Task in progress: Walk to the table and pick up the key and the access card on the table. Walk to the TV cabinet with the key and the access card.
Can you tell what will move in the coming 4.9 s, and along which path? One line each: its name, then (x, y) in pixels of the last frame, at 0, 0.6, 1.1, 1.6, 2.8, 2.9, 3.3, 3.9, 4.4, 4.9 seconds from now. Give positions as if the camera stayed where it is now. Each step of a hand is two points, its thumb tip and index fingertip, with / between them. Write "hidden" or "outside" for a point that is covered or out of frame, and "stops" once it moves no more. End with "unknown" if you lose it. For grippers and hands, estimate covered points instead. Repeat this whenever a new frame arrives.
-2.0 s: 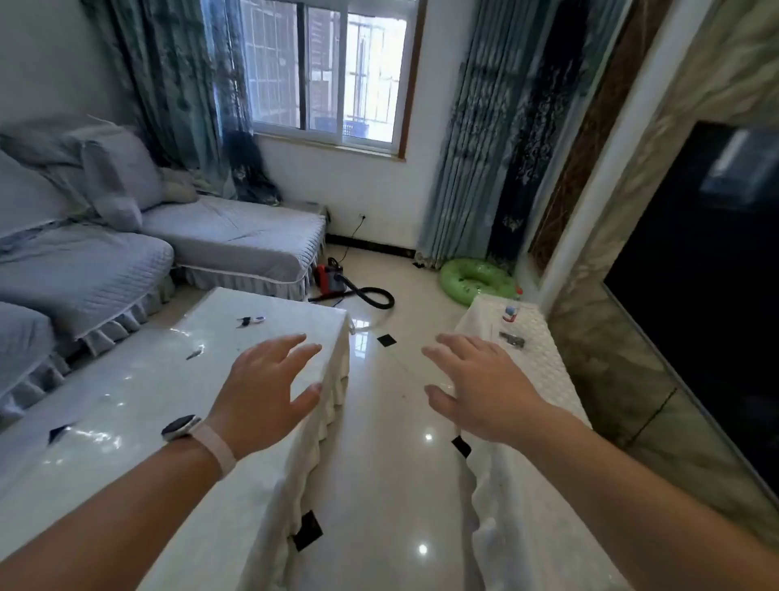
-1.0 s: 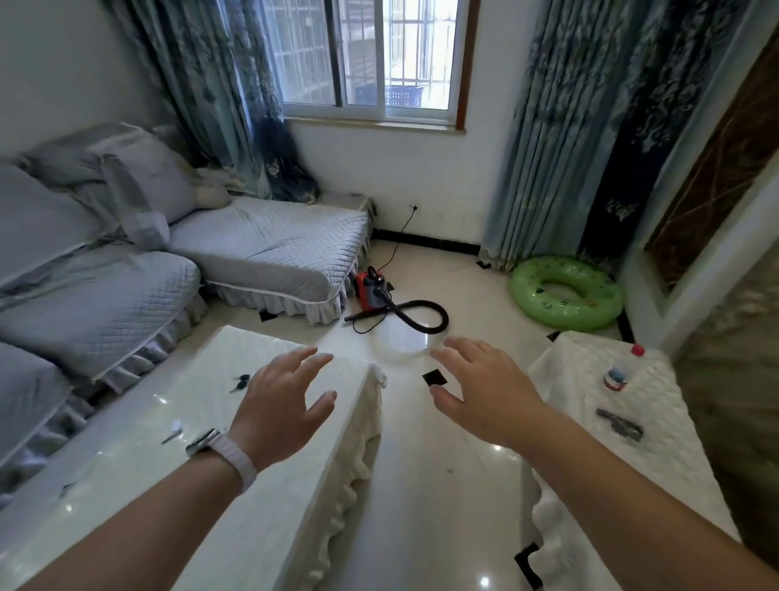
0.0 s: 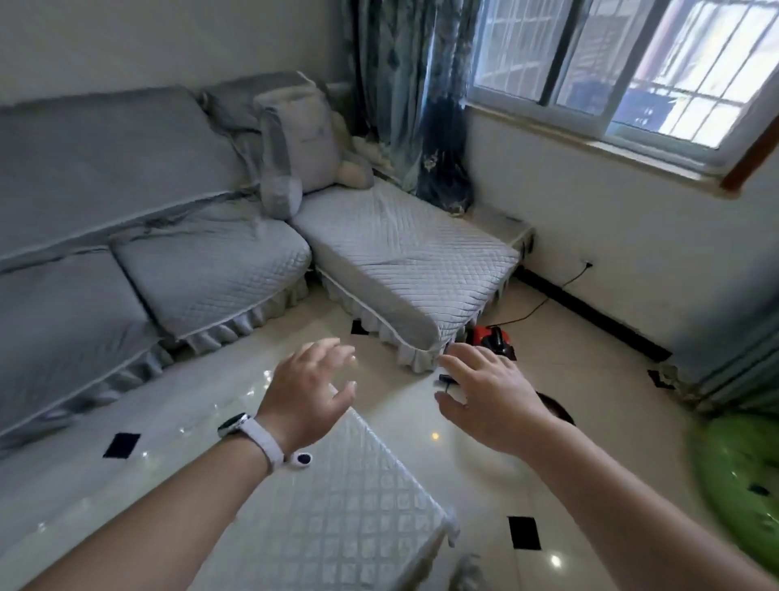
black keys with white oval fob: (299, 459) (299, 459) (299, 459) (299, 459) (298, 460) (295, 457) (282, 452) (269, 431) (254, 422) (304, 426)
small key with white access tag: (192, 483) (192, 483) (192, 483) (192, 483) (197, 475) (202, 474) (227, 479) (235, 462) (218, 480) (298, 507)
left hand: (350, 386)/(347, 359) (301, 372)/(278, 366) (236, 434)/(210, 433) (221, 484)/(200, 486) (198, 482)/(196, 487) (203, 482)/(203, 487) (228, 476)/(229, 477) (216, 466)/(220, 465) (194, 481)/(204, 477) (275, 505)/(282, 501)
right hand: (437, 393)/(435, 359) (375, 338)/(357, 325) (313, 383)/(291, 375) (280, 431)/(271, 424) (291, 458)/(292, 453) (290, 456)/(291, 451) (276, 452)/(279, 451) (256, 428)/(259, 431) (233, 416)/(241, 423) (278, 432)/(288, 434)

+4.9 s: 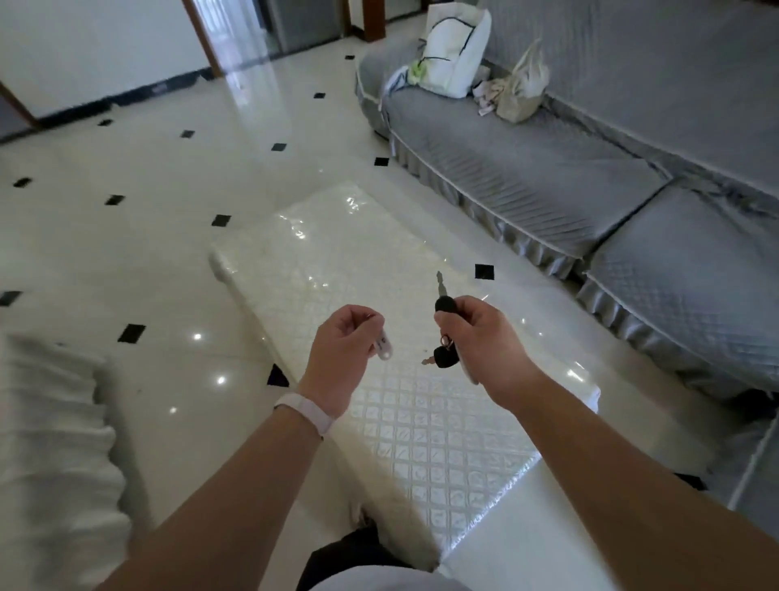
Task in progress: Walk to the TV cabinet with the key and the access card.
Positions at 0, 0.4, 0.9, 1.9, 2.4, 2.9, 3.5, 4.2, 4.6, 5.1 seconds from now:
black keys with white oval fob: (447, 335) (343, 410) (52, 487) outside outside outside outside outside outside outside
small key with white access tag: (382, 345) (240, 447) outside outside outside outside outside outside outside outside
left hand: (380, 321)/(382, 325) (227, 420)/(230, 422) outside outside outside outside outside outside outside outside
right hand: (440, 313)/(439, 323) (330, 380)/(330, 394) (29, 468)/(37, 475) outside outside outside outside outside outside outside

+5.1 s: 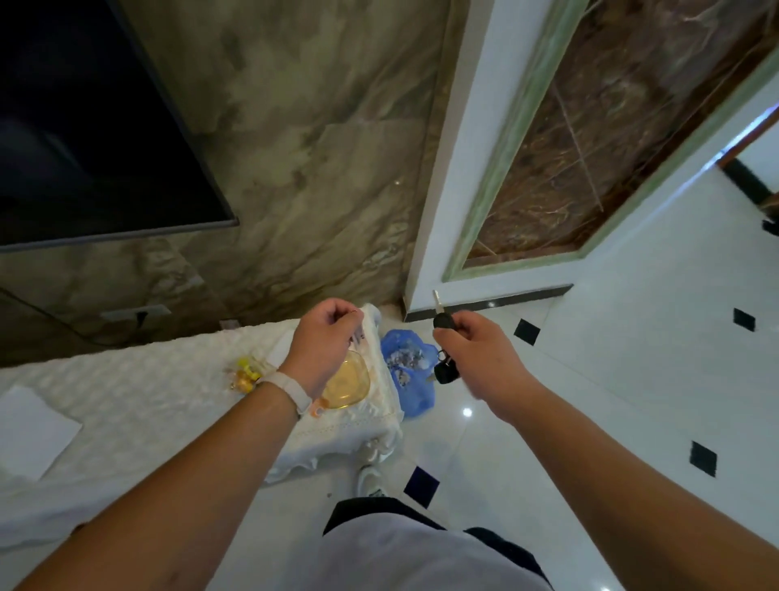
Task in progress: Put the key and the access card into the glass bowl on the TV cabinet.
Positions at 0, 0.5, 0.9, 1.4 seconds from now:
black keys with white oval fob: (446, 353) (380, 310) (378, 311) (368, 358)
small key with white access tag: (359, 339) (302, 334) (320, 357) (344, 382)
left hand: (357, 314)/(361, 319) (292, 313)/(298, 318) (305, 343)/(311, 343) (332, 371)/(336, 373)
right hand: (439, 331)/(439, 340) (368, 293)/(375, 302) (363, 301)/(371, 306) (357, 352)/(368, 356)

